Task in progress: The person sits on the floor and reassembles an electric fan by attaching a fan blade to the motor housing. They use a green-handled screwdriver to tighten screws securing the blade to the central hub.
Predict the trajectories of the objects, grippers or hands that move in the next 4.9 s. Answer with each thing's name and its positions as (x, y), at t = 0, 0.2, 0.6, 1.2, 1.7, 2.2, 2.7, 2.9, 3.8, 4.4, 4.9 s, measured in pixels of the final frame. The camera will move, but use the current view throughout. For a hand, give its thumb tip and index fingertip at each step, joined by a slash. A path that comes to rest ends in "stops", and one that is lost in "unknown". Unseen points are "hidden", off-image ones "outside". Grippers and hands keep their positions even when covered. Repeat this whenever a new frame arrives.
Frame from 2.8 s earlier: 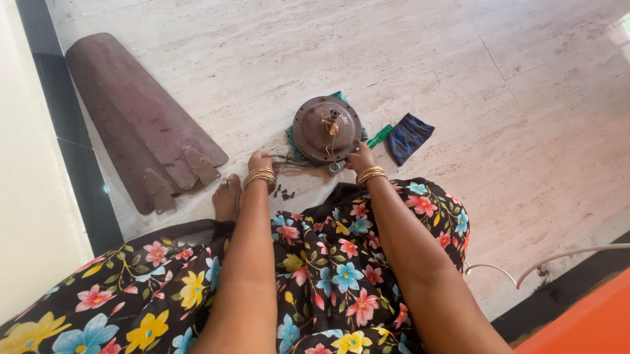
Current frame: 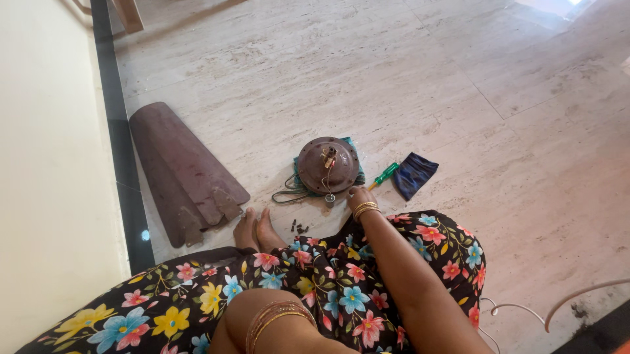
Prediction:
dark blue cloth: (414, 175) (414, 175) (414, 175) (420, 167) (353, 146) (335, 186) (343, 174) (349, 164) (327, 174) (313, 181) (339, 179)
right hand: (348, 195)/(350, 191) (350, 200)/(351, 197) (355, 199)/(356, 195) (402, 171)/(408, 172) (359, 173)/(355, 155) (330, 208)/(327, 191) (354, 189)/(352, 188) (362, 178)/(358, 175) (314, 146)/(320, 147) (331, 191)/(329, 190) (357, 184)/(355, 178)

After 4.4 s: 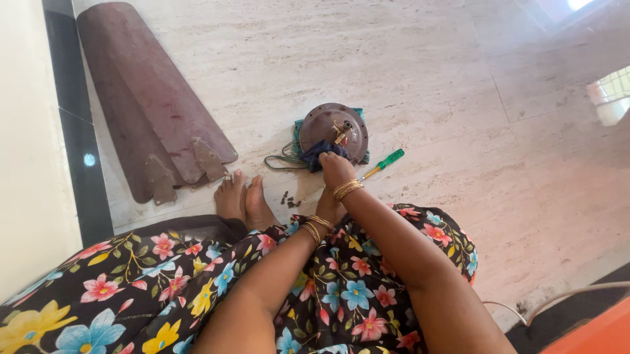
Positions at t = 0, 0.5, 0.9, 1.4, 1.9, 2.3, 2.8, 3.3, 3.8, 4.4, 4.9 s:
dark blue cloth: (317, 154) (351, 158) (396, 133) (384, 163) (358, 170) (376, 155) (340, 164) (340, 158) (357, 136) (339, 109) (333, 164)
small cylindrical wired capacitor: (372, 185) (372, 185) (372, 185) (372, 185) (372, 185) (372, 185) (363, 180) (355, 176) (349, 173) hidden hidden
left hand: (349, 196)/(343, 179) (319, 170)/(309, 155) (320, 173)/(311, 152) (316, 178)/(311, 155) (315, 180)/(311, 157) (313, 179)/(309, 156) (319, 176)/(313, 155) (327, 174)/(319, 158) (348, 187)/(344, 170) (295, 156)/(286, 148) (291, 159)/(283, 149)
right hand: (327, 166)/(326, 163) (356, 163)/(354, 155) (399, 135)/(397, 126) (354, 169)/(354, 167) (340, 173)/(335, 170) (371, 150)/(370, 141) (337, 168)/(333, 156) (340, 163)/(340, 153) (362, 127)/(360, 127) (312, 134)/(316, 129) (343, 182)/(340, 179)

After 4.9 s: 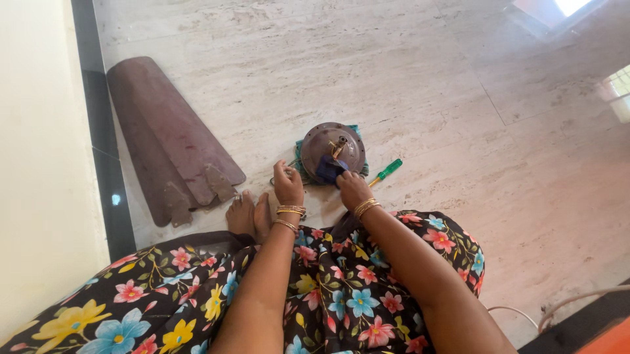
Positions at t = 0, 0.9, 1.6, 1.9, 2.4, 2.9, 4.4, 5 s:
dark blue cloth: (330, 168) (340, 164) (373, 177) (418, 169) (424, 171) stops
small cylindrical wired capacitor: hidden hidden (359, 186) (346, 191) (340, 189) (365, 178) (362, 178) (362, 148)
left hand: (292, 169)/(284, 161) (330, 163)/(328, 158) (360, 190)/(359, 191) (314, 171)/(311, 172) (334, 190)/(329, 188) (329, 174)/(322, 173) (338, 166)/(337, 166) (217, 175)/(196, 177)
right hand: (344, 188)/(340, 185) (363, 174)/(362, 162) (383, 171)/(376, 162) (414, 165)/(433, 155) (339, 196)/(345, 188) (360, 185)/(369, 178) (354, 186)/(358, 179) (362, 175)/(358, 152)

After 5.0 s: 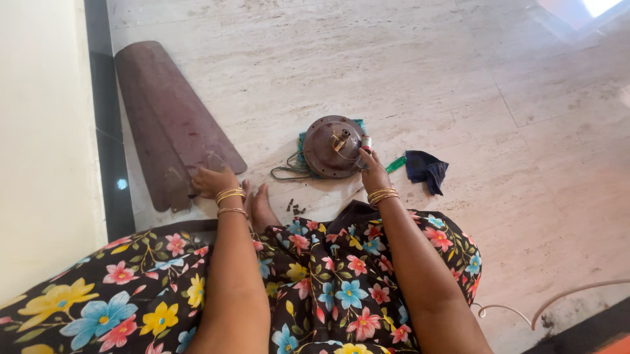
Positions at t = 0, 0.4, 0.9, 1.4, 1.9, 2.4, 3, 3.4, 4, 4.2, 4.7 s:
brown fan blade: (183, 108) (187, 110) (187, 109) (188, 109) (188, 106) (189, 106) (190, 103) (189, 103) (192, 101) (195, 102) (202, 96)
left hand: (224, 165)/(204, 166) (224, 170)/(196, 175) (221, 178)/(195, 176) (222, 178)/(194, 175) (214, 180)/(193, 175) (224, 174)/(196, 171) (229, 171)/(195, 173) (230, 171)/(199, 171) (251, 167)/(219, 161) (243, 164)/(211, 161) (242, 150)/(234, 155)

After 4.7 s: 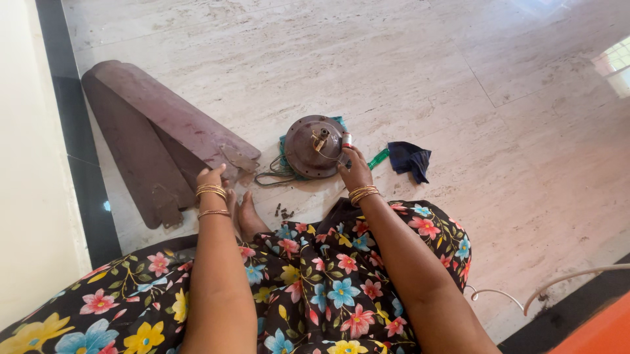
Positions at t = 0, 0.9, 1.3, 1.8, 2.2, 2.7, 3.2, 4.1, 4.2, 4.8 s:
brown fan blade: (175, 114) (175, 93) (202, 62) (203, 58) (172, 67) (149, 78) (162, 97) (174, 87) (175, 88) (161, 113)
small cylindrical wired capacitor: (346, 140) (346, 143) (335, 130) stops
left hand: (224, 164)/(216, 170) (240, 143)/(236, 135) (264, 138)/(259, 127) (256, 134)/(251, 125) (258, 132)/(248, 120) (237, 130)/(230, 123) (222, 127)/(216, 122) (227, 131)/(220, 125) (228, 132)/(221, 126) (235, 142)/(224, 137)
right hand: (339, 166)/(345, 147) (351, 156)/(352, 143) (347, 156)/(346, 145) (335, 161)/(330, 151) (332, 163)/(327, 154) (338, 158)/(337, 149) (294, 185)/(288, 171) (325, 192)/(305, 178) (331, 193)/(310, 179) (319, 167)/(316, 163)

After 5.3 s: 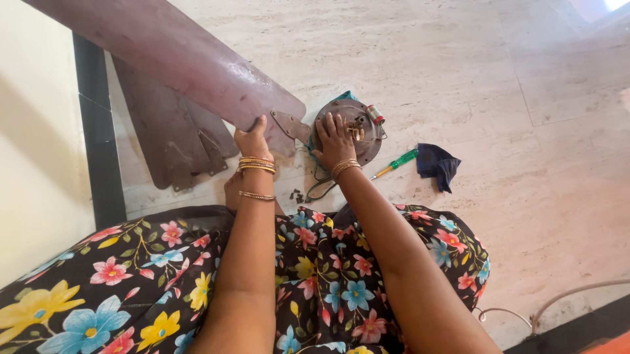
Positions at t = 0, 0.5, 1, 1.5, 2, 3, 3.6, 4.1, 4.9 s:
round brown fan motor housing: (348, 133) (350, 133) (350, 136) (349, 133) (349, 137) (353, 133) (354, 132) (365, 137) (370, 145)
brown fan blade: (182, 61) (193, 74) (179, 81) (190, 111) (192, 116) (198, 110) (198, 113) (227, 126) (230, 125)
left hand: (264, 116)/(251, 107) (266, 119)/(254, 111) (272, 127)/(260, 122) (271, 132)/(262, 133) (271, 135)/(262, 134) (285, 134)/(275, 138) (296, 143)/(310, 147) (316, 147)/(327, 156) (321, 157)/(323, 163)
right hand: (315, 152)/(318, 119) (326, 163)/(323, 131) (337, 185)/(332, 153) (344, 190)/(346, 164) (328, 186)/(325, 160) (351, 140)/(367, 109) (353, 135)/(358, 117) (366, 143)/(372, 127) (371, 149)/(382, 126)

